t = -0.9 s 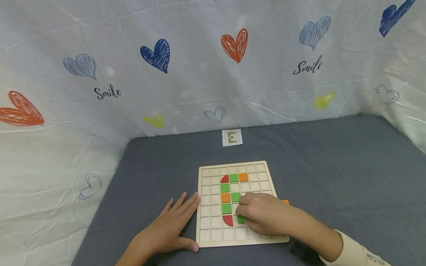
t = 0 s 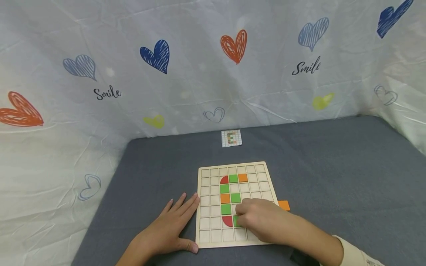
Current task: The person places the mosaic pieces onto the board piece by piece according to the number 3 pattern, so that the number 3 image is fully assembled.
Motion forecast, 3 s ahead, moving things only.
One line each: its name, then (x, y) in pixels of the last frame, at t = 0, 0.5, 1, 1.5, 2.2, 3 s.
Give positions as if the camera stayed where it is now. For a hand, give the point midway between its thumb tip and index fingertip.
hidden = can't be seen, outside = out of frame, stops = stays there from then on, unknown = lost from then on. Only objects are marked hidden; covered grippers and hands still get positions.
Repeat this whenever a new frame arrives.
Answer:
orange square mosaic tile: (284, 205) (284, 205) hidden hidden (272, 210) (250, 221)
right hand: (243, 228) (242, 228) (273, 214) (282, 209) (271, 211) (247, 225)

